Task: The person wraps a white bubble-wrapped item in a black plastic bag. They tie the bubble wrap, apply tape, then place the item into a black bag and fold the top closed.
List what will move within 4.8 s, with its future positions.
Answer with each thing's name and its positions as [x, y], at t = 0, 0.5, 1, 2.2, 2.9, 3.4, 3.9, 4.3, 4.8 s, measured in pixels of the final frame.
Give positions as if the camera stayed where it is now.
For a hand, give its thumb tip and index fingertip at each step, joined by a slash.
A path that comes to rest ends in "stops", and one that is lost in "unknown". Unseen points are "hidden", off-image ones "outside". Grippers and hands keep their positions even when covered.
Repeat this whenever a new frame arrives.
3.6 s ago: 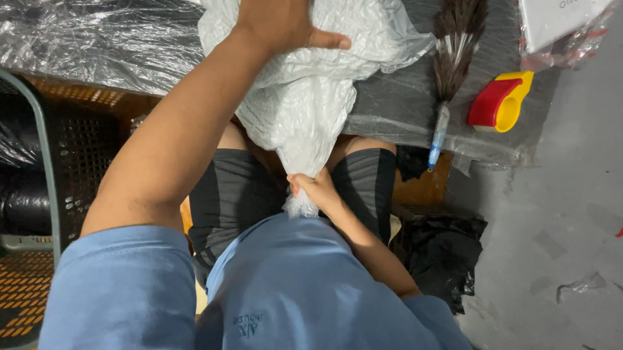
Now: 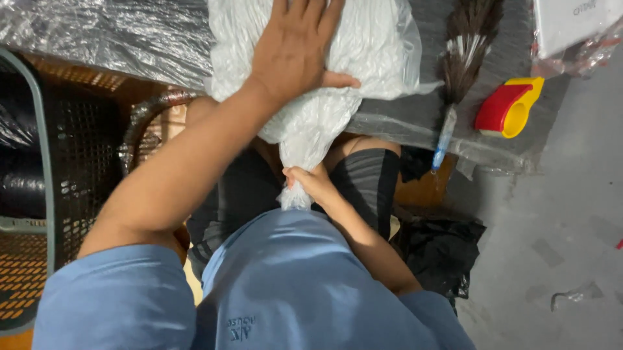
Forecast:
white plastic-wrapped bundle: [321, 73] [328, 72] [341, 51] [316, 31] [306, 49] [344, 26] [328, 48] [329, 41] [324, 51]
vacuum hose with grey nozzle: [146, 115] [232, 157] [300, 190] [302, 172] [291, 171] [297, 174] [242, 157] [275, 132] [311, 124]
left hand: [359, 86]/outside [325, 78]/[358, 5] unknown
right hand: [287, 171]/[293, 185] [290, 168]/[294, 183] [294, 142]/[298, 151] [289, 88]/[285, 97] [276, 75]/[264, 91] [344, 27]/[315, 19] [333, 119]/[347, 98] [360, 121]/[367, 119] [357, 126]/[364, 117]

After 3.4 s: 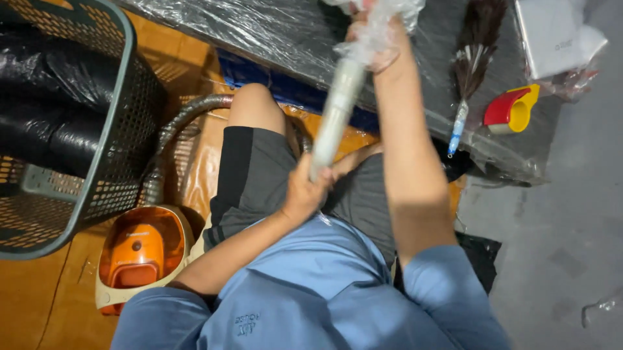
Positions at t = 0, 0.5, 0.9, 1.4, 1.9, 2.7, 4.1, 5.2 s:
white plastic-wrapped bundle: [380, 15] [364, 36] [362, 40] [358, 47] [376, 41] [366, 54] [369, 19] [401, 8]
vacuum hose with grey nozzle: [331, 126] [277, 125] [305, 119] [337, 116] [319, 125] stops
left hand: [325, 169]/[319, 167] [270, 121]/[284, 125] [293, 108]/[305, 113] [316, 97]/[315, 103] [270, 122]/[276, 123] [170, 292]/[107, 283] [338, 17]/[301, 29] outside
right hand: [380, 14]/[358, 10] [363, 94]/[374, 84] [383, 108]/[388, 110] [380, 110]/[386, 106] [388, 110]/[395, 112] [399, 116]/[408, 115] [382, 115]/[395, 103] [372, 98]/[365, 91]

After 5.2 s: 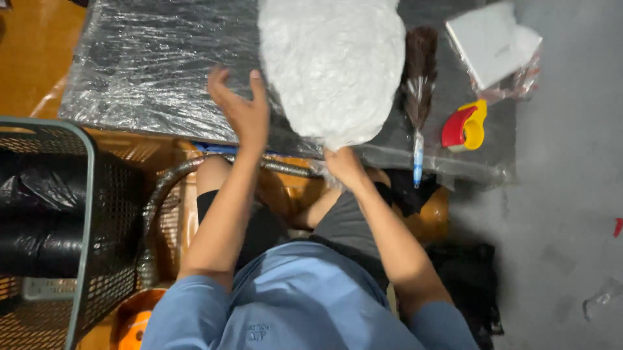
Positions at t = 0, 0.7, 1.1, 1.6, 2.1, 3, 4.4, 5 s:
white plastic-wrapped bundle: [333, 63] [341, 70] [306, 65] [331, 81] [325, 84] [325, 66] [331, 103] [340, 118]
left hand: [258, 73]/[250, 70] [312, 62]/[278, 50] [375, 81]/[361, 32] [321, 87]/[311, 74] [295, 88]/[277, 97] [281, 60]/[256, 52] [381, 135]/[379, 99] [318, 176]/[315, 173]
right hand: [327, 148]/[321, 141] [336, 156]/[332, 148] [327, 160]/[325, 147] [334, 157]/[331, 143] [331, 158]/[339, 163] [319, 129]/[317, 133] [318, 180]/[330, 166] [319, 174]/[328, 173]

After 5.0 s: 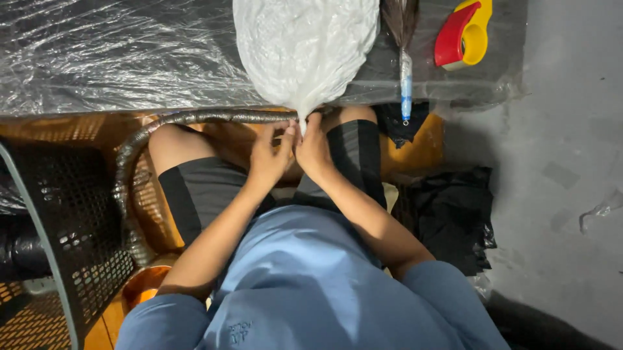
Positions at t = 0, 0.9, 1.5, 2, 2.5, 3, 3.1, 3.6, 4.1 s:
white plastic-wrapped bundle: [305, 47] [316, 9] [313, 36] [310, 34] [315, 23] [306, 57] [307, 60] [308, 59] [312, 61]
strip of clear tape: hidden hidden hidden hidden hidden [341, 133] [326, 132] stops
left hand: [290, 130]/[287, 125] [306, 127]/[302, 123] [292, 124]/[292, 127] [290, 123]/[290, 127] [297, 125]/[304, 127] [301, 122]/[311, 126] [295, 124]/[307, 130] [297, 117]/[310, 119] [301, 119]/[310, 131]
right hand: [293, 124]/[304, 119] [290, 169]/[304, 131] [533, 176]/[522, 168] unknown

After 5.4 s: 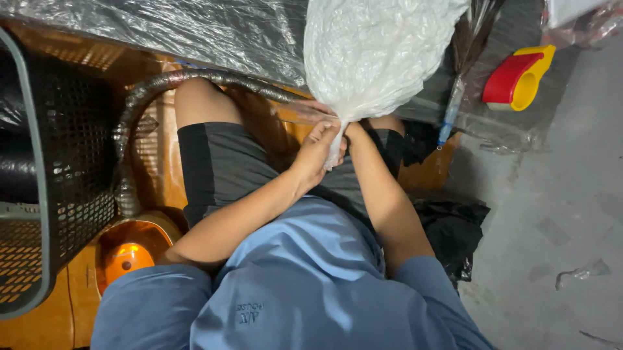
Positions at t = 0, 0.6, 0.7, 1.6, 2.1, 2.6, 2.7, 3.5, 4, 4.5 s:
white plastic-wrapped bundle: [378, 53] [383, 54] [385, 57] [377, 69] [375, 74] [379, 66] [380, 67] [384, 59] [380, 72] [376, 80]
strip of clear tape: [310, 112] hidden hidden [368, 146] [345, 141] [324, 127] [323, 127] [346, 138] [364, 147] [362, 149]
left hand: [339, 122]/[338, 128] [349, 125]/[350, 126] [348, 124]/[349, 125] [343, 145]/[349, 136] [340, 145]/[343, 143] [338, 139]/[339, 145] [338, 139]/[339, 142] [345, 138]/[348, 137] [350, 144]/[355, 141] [351, 144]/[350, 148]
right hand: [326, 125]/[328, 134] [292, 128]/[293, 99] [292, 121]/[296, 113] [394, 159]/[390, 152] [348, 131]/[341, 137] [306, 113]/[295, 125] [298, 116]/[286, 130] [309, 112]/[309, 109] [382, 155]/[380, 150] [385, 154]/[379, 145]

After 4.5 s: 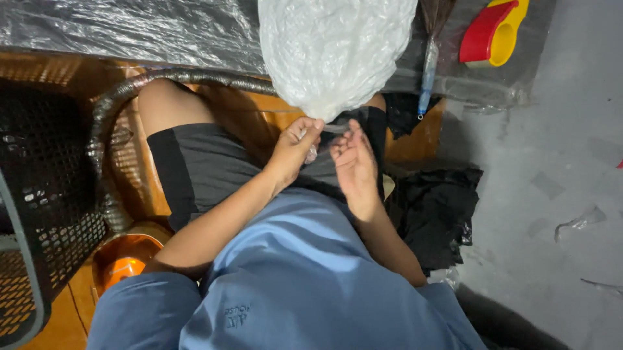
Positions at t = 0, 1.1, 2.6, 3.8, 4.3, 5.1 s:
white plastic-wrapped bundle: [335, 53] [331, 55] [337, 21] [339, 2] [335, 28] [337, 29]
strip of clear tape: [334, 128] [325, 133] [327, 133] [316, 131] [316, 127] [313, 123]
left hand: [320, 125]/[321, 129] [312, 119]/[314, 129] [313, 120]/[314, 135] [315, 121]/[313, 140] [315, 122]/[317, 138] [312, 128]/[297, 140]
right hand: [358, 130]/[352, 122] [337, 142]/[334, 137] [336, 137]/[331, 149] [317, 135]/[319, 129] [315, 127]/[314, 122] [312, 123]/[315, 107]

